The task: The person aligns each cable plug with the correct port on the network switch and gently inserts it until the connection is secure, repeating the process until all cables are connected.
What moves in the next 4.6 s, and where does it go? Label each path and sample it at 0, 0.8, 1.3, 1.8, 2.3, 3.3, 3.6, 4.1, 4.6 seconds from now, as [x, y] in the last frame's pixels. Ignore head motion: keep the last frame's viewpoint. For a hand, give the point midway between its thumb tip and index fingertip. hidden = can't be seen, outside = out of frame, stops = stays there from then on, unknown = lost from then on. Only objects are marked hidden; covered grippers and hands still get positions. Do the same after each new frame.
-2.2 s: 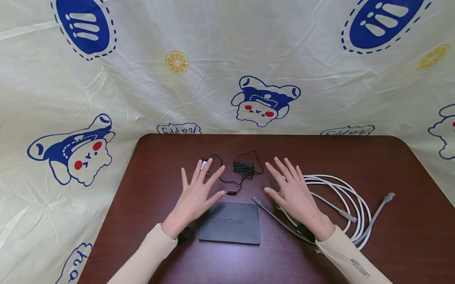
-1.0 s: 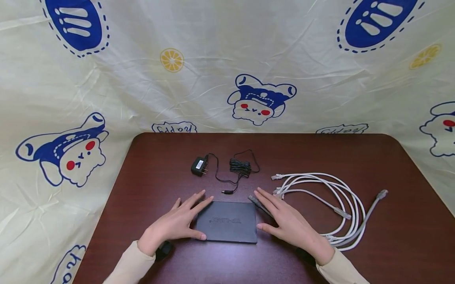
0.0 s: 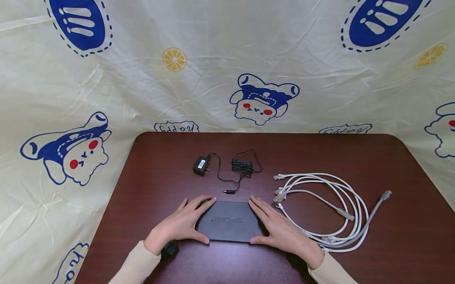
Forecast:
dark gray network switch: [229, 222] [229, 221] [230, 216] [233, 210] [237, 198] [237, 195] [237, 197] [238, 201] [237, 205]
left hand: [221, 218] [223, 218] [223, 212] [224, 206] [225, 196] [226, 191] stops
right hand: [257, 219] [257, 220] [258, 216] [261, 212] [267, 204] [264, 203] [267, 201] [270, 200] [269, 205]

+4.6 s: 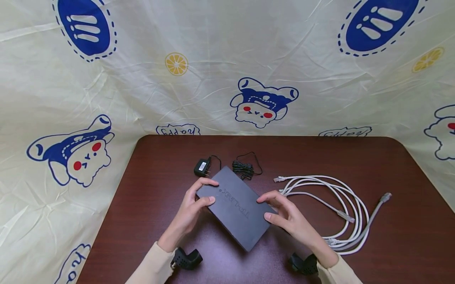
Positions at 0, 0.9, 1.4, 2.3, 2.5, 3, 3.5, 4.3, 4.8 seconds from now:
dark gray network switch: [237, 206] [237, 200] [236, 195] [231, 196] [230, 196] [227, 196] [228, 192] [225, 192] [223, 194]
left hand: [225, 190] [225, 181] [230, 183] [226, 180] [226, 178] [224, 176] [226, 174] stops
right hand: [269, 206] [267, 209] [263, 208] [258, 209] [256, 210] [252, 213] [251, 210] [249, 209] [247, 211]

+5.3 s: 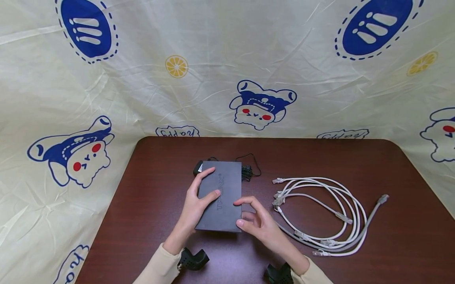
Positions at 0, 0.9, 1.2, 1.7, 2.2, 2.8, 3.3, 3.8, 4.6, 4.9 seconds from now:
dark gray network switch: [220, 196] [212, 197] [211, 198] [210, 198] [210, 199] [209, 199] [210, 199] [211, 199] [214, 201] [215, 202]
left hand: [225, 178] [218, 179] [217, 180] [216, 180] [216, 181] [216, 182] [217, 183] [217, 183] [219, 183] [221, 184]
right hand: [244, 211] [252, 193] [253, 190] [251, 189] [247, 189] [242, 190] [244, 190] [252, 190] [261, 184] [260, 182]

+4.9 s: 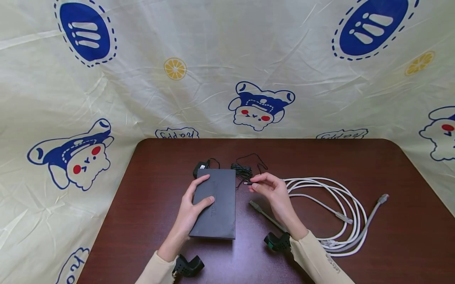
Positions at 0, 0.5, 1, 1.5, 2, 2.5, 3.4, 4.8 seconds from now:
right hand: [259, 182] [259, 179] [257, 177] [257, 177] [255, 176] [256, 177] [254, 177] [278, 179]

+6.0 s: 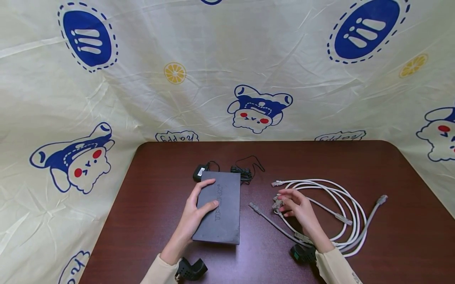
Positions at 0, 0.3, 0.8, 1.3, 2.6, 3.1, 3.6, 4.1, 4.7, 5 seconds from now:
short white ethernet cable: [312, 200] [312, 200] [314, 201] [314, 201] [305, 198] [302, 184] [301, 187] [295, 184] [291, 182] [289, 182]
right hand: [287, 194] [286, 194] [288, 194] [286, 191] [281, 181] [276, 183] [271, 185] [265, 186] [262, 187] [260, 188]

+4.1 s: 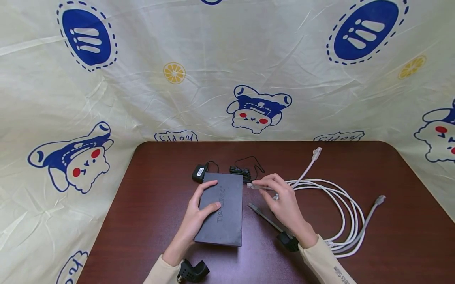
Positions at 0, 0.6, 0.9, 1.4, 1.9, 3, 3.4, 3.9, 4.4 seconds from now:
short white ethernet cable: [294, 185] [290, 183] [289, 182] [288, 181] [287, 181] [286, 179] [287, 179] [285, 177] [286, 173]
right hand: [264, 186] [261, 187] [260, 188] [260, 186] [259, 186] [257, 185] [257, 185] [263, 184] [275, 181]

